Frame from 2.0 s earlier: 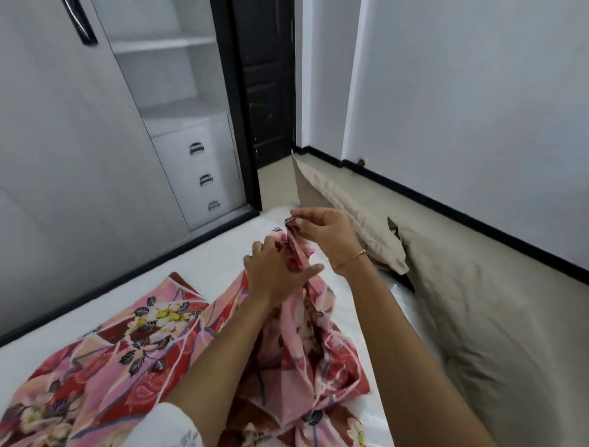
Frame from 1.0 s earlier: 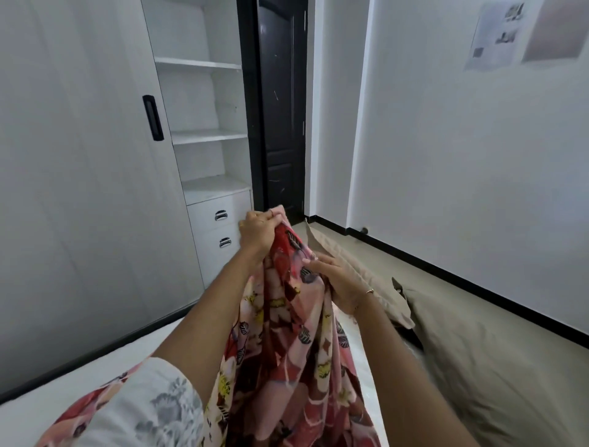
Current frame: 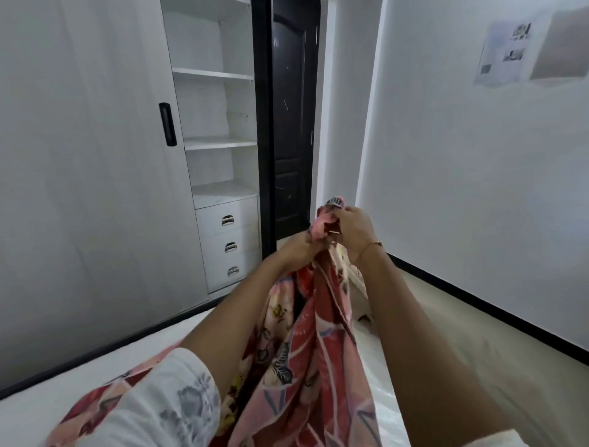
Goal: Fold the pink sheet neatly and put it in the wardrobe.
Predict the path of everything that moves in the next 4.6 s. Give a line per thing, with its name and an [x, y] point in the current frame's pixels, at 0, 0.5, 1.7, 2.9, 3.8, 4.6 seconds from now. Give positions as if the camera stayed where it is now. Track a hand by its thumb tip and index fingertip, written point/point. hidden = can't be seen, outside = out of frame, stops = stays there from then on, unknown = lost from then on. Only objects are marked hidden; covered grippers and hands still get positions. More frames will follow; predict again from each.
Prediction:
pink floral sheet: [299, 350] [288, 324] [271, 324] [278, 341] [282, 338] [284, 366]
left hand: [333, 238]/[335, 247] [292, 162]/[294, 178] [227, 255]/[222, 231] [272, 217]/[268, 220] [261, 235]/[262, 227] [279, 224]/[286, 239]
right hand: [331, 213]/[324, 213] [341, 249]/[333, 267] [343, 184]/[332, 188] [293, 215]/[289, 227] [328, 199]/[323, 208] [282, 267]/[284, 253]

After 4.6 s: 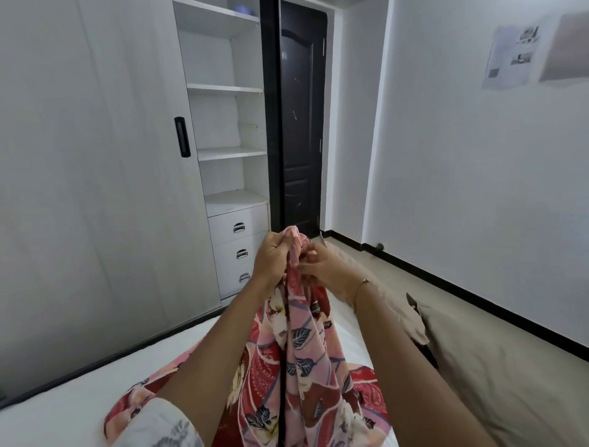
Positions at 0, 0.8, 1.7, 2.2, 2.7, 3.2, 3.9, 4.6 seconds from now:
pink floral sheet: [294, 364] [285, 363] [286, 346] [298, 355] [289, 357] [288, 363] [288, 369] [282, 372]
left hand: [288, 229]/[295, 242] [285, 232]/[283, 240] [244, 186]/[247, 194] [314, 245]/[298, 233] [287, 223]/[294, 244] [294, 254]/[293, 265] [317, 244]/[318, 255] [281, 262]/[279, 251]
right hand: [291, 269]/[294, 257] [297, 251]/[298, 247] [312, 303]/[314, 313] [352, 234]/[346, 242] [319, 247]/[323, 243] [345, 231]/[361, 217] [322, 247]/[320, 241] [317, 255]/[306, 256]

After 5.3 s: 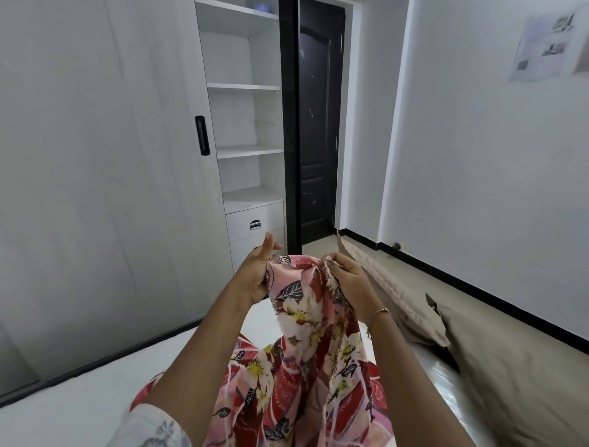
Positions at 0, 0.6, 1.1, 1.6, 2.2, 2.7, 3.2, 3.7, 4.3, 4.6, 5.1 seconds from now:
pink floral sheet: [299, 369] [300, 379] [309, 368] [309, 382] [311, 395] [308, 402] [309, 404] [304, 405] [270, 397] [259, 404] [278, 411]
left hand: [272, 233]/[285, 248] [297, 227]/[303, 242] [324, 259]/[328, 261] [326, 254]/[334, 259] [338, 272]/[336, 270] [326, 278]/[335, 282] [340, 285]/[332, 290] [309, 267]/[309, 263] [172, 266]/[166, 256] [174, 284]/[171, 269] [313, 362]/[301, 375]
right hand: [325, 262]/[315, 269] [309, 274]/[302, 275] [332, 253]/[325, 254] [331, 266]/[325, 270] [334, 265]/[335, 276] [338, 276]/[332, 283] [331, 278]/[333, 290] [326, 302]/[325, 307] [320, 344]/[341, 357] [348, 351]/[348, 366] [309, 345]/[308, 358]

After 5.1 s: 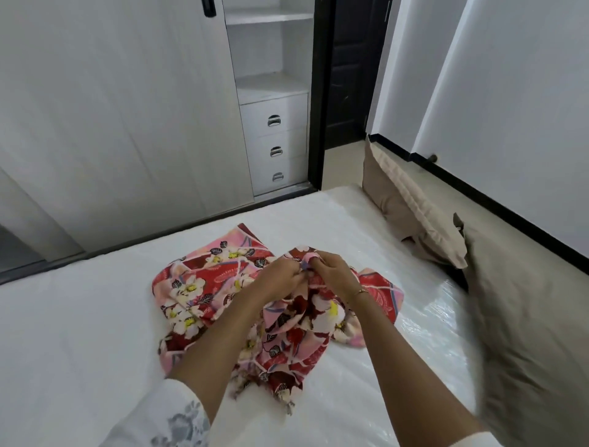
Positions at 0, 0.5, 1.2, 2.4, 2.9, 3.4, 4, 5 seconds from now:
pink floral sheet: [271, 313] [279, 306] [287, 297] [305, 288] [370, 336] [445, 331] [449, 322] [410, 282]
left hand: [313, 274]/[299, 284] [257, 322]/[248, 321] [363, 284]/[361, 296] [382, 265]/[380, 268] [413, 215]/[416, 214] [512, 240]/[470, 202] [314, 276]/[307, 269] [271, 91]/[251, 108]
right hand: [310, 257]/[308, 270] [369, 347]/[373, 337] [360, 288]/[354, 280] [393, 243]/[388, 238] [564, 266]/[569, 272] outside [584, 150]/[555, 172] outside/[517, 76]

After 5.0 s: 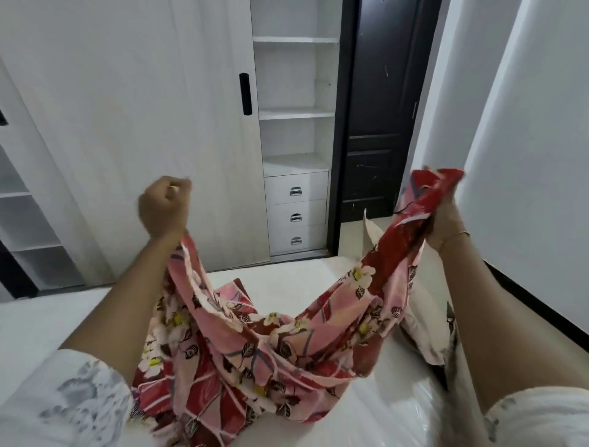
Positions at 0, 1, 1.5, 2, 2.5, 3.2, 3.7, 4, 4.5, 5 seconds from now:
pink floral sheet: [281, 346] [254, 290] [257, 300] [276, 282] [308, 225] [335, 255] [329, 256] [328, 270] [330, 282] [326, 299]
left hand: [185, 177]/[185, 185] [257, 157]/[270, 162] [258, 162]/[265, 169] [235, 97]/[253, 106] [129, 90]/[146, 90] [209, 165]/[218, 166] [211, 178]/[212, 168] [217, 191]/[219, 181] [220, 199]/[220, 184] [264, 180]/[270, 167]
right hand: [450, 168]/[411, 177] [257, 234]/[258, 228] unknown

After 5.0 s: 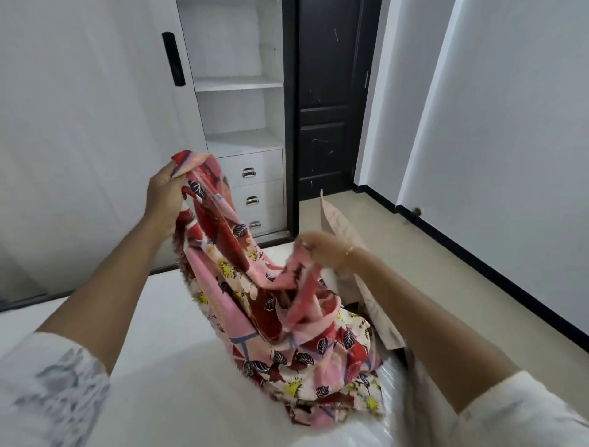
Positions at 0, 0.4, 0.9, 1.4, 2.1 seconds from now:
pink floral sheet: [276, 313] [262, 306] [251, 305] [249, 316] [282, 318]
left hand: [187, 176]/[193, 158] [170, 168]/[179, 152] [127, 183]/[139, 173] [144, 187]/[151, 189] [212, 201]/[216, 208]
right hand: [312, 256]/[295, 256] [302, 307]/[290, 306] [302, 333]/[295, 332] [297, 313]/[290, 318] [308, 235]/[312, 238]

